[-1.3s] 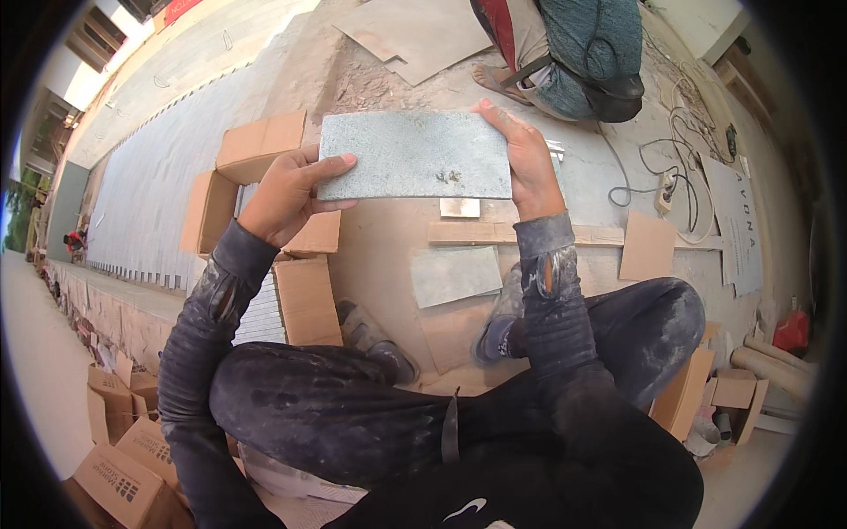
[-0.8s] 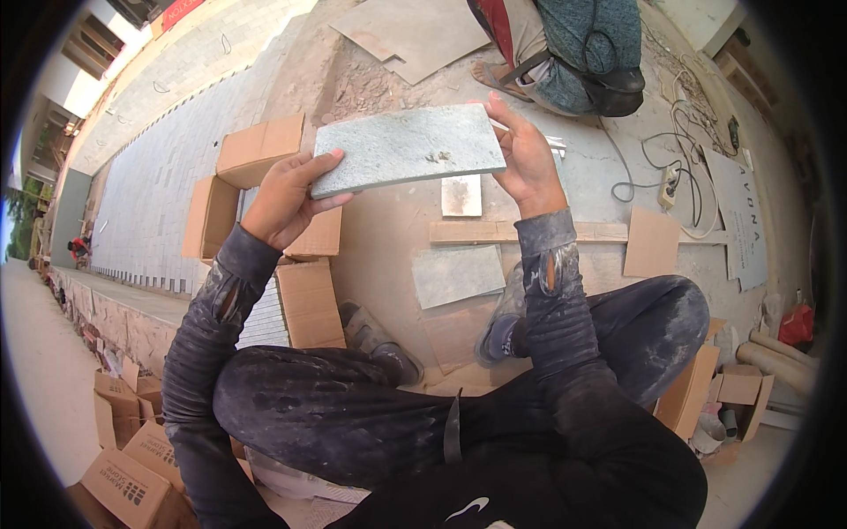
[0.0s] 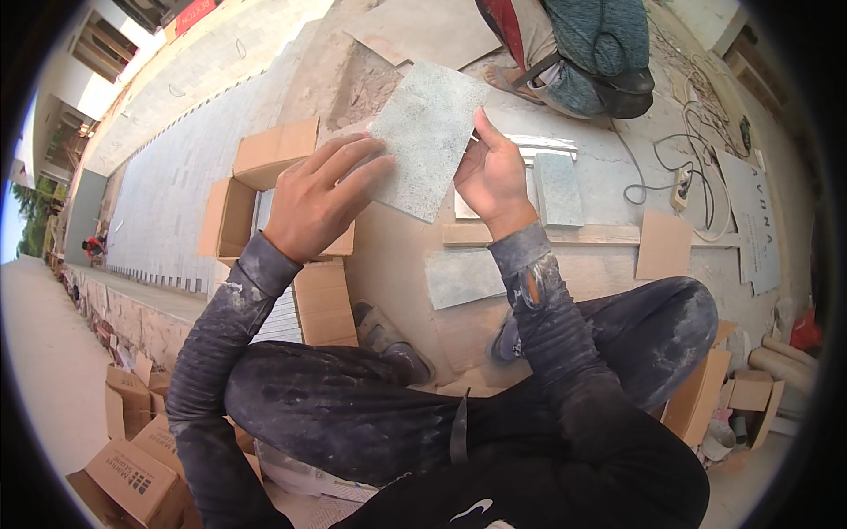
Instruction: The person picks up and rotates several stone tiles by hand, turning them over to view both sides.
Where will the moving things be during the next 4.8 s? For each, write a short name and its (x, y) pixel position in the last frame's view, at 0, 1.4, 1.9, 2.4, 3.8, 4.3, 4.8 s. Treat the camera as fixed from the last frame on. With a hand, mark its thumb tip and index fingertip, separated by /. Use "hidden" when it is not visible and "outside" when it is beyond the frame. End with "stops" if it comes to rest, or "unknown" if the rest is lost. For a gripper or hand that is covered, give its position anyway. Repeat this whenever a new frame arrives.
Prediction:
grey-green rectangular stone tile: (426, 139) (400, 161) (405, 173) (406, 181) (559, 188) stops
left hand: (361, 184)/(382, 155) (366, 161)/(368, 153) (363, 159)/(368, 159) (364, 162)/(368, 163) (380, 195)/(382, 189) stops
right hand: (484, 108)/(448, 102) (467, 110)/(426, 119) (470, 109)/(427, 116) (454, 121)/(426, 129) (572, 164)/(577, 169) (540, 186)/(578, 166) (542, 184)/(577, 165)

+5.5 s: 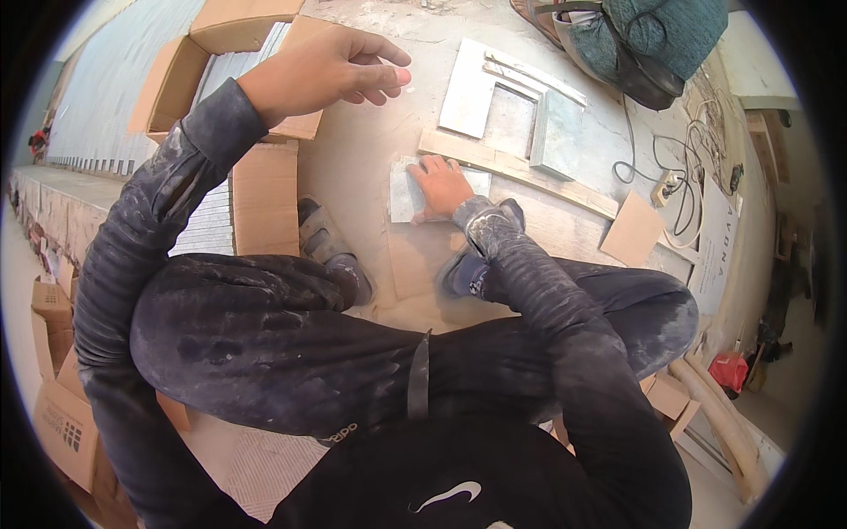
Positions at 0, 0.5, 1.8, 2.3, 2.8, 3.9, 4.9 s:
grey-green rectangular stone tile: (439, 192) (417, 178) (497, 53) (514, 55) (495, 55) (471, 11) outside
left hand: (399, 76)/(400, 64) (398, 65)/(395, 54) outside outside (405, 2)/outside (385, 23)/(392, 21) (374, 9)/(385, 3)
right hand: (421, 214)/(414, 167) (413, 205)/(421, 148) (545, 45)/(417, 20) (550, 46)/(425, 19) (549, 35)/outside (495, 18)/(495, 5) (530, 14)/outside

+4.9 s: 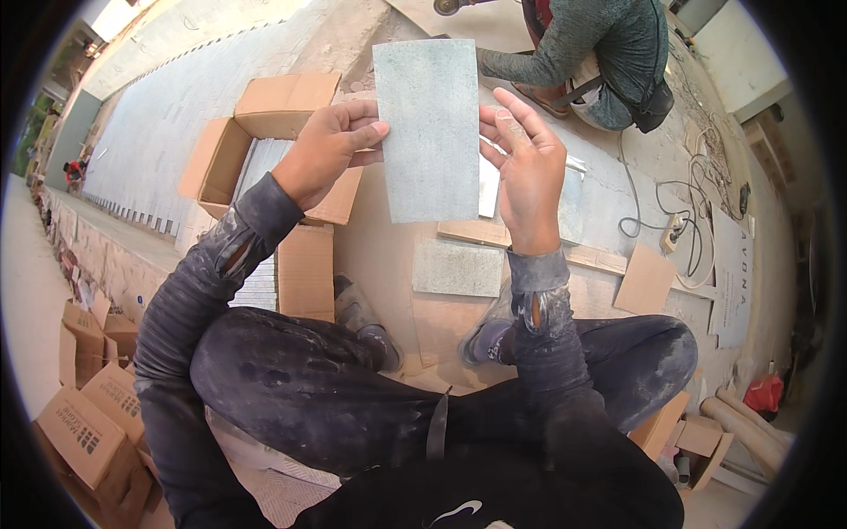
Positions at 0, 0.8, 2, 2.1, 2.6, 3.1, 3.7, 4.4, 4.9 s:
grey-green rectangular stone tile: (429, 130) (429, 137) (571, 194) (570, 200) stops
grey-green rectangular stone tile: (457, 267) (457, 267) (457, 267) (457, 267) (457, 267) (457, 267) (459, 269) (422, 162) (442, 123)
left hand: (386, 122)/(395, 112) (396, 128)/(399, 121) (396, 142)/(391, 132) (400, 144)/(395, 133) (395, 150)/(394, 139) (397, 150)/(395, 140) (386, 146)/(384, 129) (401, 144)/(395, 144) (380, 80)/(394, 88)
right hand: (504, 111)/(494, 95) (421, 143)/(468, 107) (586, 193)/(586, 198) (584, 198)/(585, 203) (550, 202)/(592, 205) (546, 203)/(587, 195) (442, 284)/(434, 249) (390, 169)/(456, 111) (499, 96)/(472, 80)

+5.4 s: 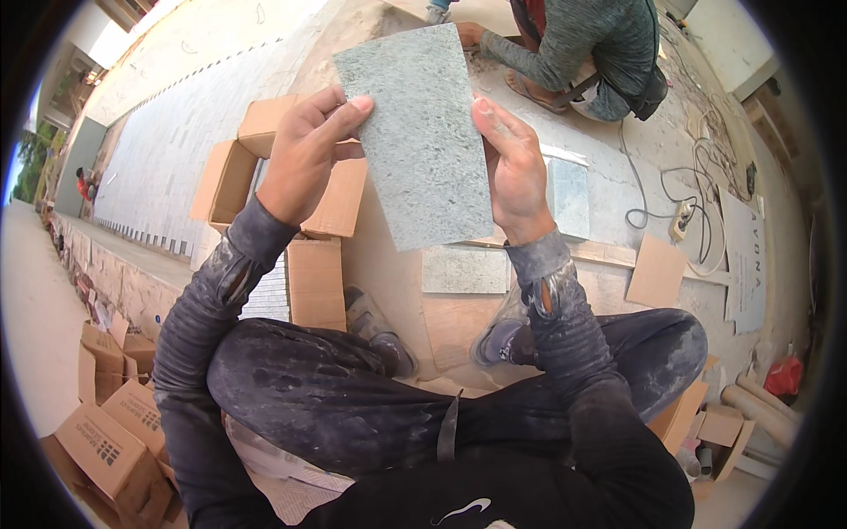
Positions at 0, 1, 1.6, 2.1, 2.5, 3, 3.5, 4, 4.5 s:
grey-green rectangular stone tile: (418, 135) (377, 165) (386, 163) (409, 156) (451, 155) (444, 166) (450, 188) (462, 183) (441, 176)
left hand: (362, 102)/(375, 103) (348, 98)/(364, 109) (362, 103)/(370, 118) (399, 125)/(384, 100) (370, 104)/(355, 67) (346, 83)/(355, 71) (350, 89)/(354, 66) (361, 96)/(354, 63) (342, 83)/(359, 69)
right hand: (476, 104)/(450, 93) (427, 139)/(423, 108) (383, 171)/(449, 99) (404, 174)/(403, 125) (502, 154)/(400, 115) (525, 154)/(405, 122) (521, 140)/(402, 117) (518, 134)/(402, 114) (531, 157)/(409, 124)

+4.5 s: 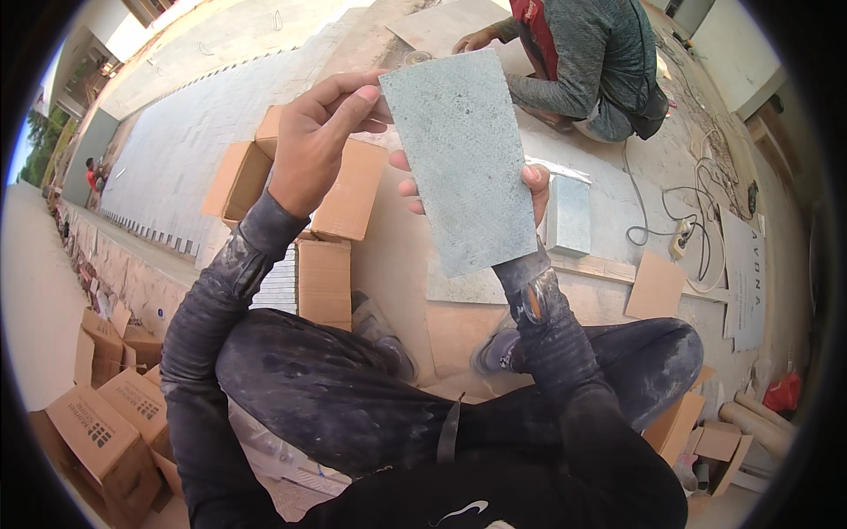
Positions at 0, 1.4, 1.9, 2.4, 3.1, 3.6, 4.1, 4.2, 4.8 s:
grey-green rectangular stone tile: (463, 160) (459, 164) (460, 160) (449, 151) (424, 137) (422, 141) (419, 142) (419, 142) (425, 139)
left hand: (369, 90)/(384, 79) (358, 82)/(382, 88) (360, 84)/(383, 87) (413, 123)/(418, 132) (390, 114)/(398, 112) (387, 114)/(396, 113) (384, 113)/(391, 114) (385, 113)/(392, 115) (393, 120)/(397, 117)
right hand: (535, 165)/(426, 133) (537, 177)/(424, 137) (537, 181)/(427, 136) (444, 173)/(438, 120) (482, 132)/(467, 118) (484, 131)/(467, 120) (536, 126)/(522, 122) (541, 123)/(526, 122) (455, 148)/(445, 140)

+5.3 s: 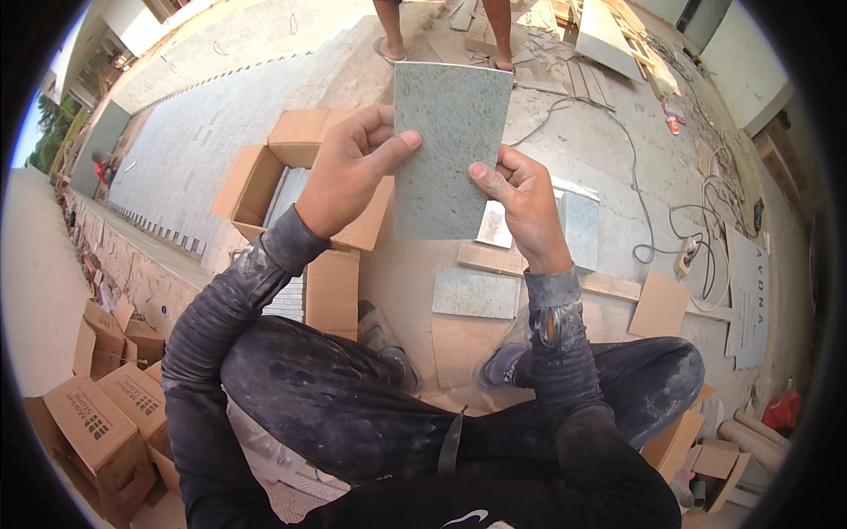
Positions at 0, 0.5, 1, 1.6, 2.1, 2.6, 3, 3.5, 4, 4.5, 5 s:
grey-green rectangular stone tile: (449, 149) (446, 153) (443, 184) (433, 135) (439, 135) (449, 136) (464, 134) (466, 135) (467, 136) (505, 191) (486, 188)
left hand: (414, 136)/(416, 129) (414, 135)/(416, 133) (399, 128)/(398, 121) (344, 101)/(355, 98) (342, 99)/(350, 95) (344, 98)/(355, 96) (354, 100)/(367, 105) (359, 110)/(374, 116) (363, 121)/(380, 141) (425, 179)/(427, 211) (446, 189)/(447, 195)
right hand: (476, 165)/(465, 152) (478, 164)/(468, 155) (469, 172)/(455, 169) (539, 148)/(504, 137) (541, 157)/(514, 135) (559, 156)/(524, 134) (576, 143)/(537, 121) (572, 141)/(536, 120) (580, 145)/(536, 128) (592, 138)/(561, 137) (583, 136)/(524, 120)

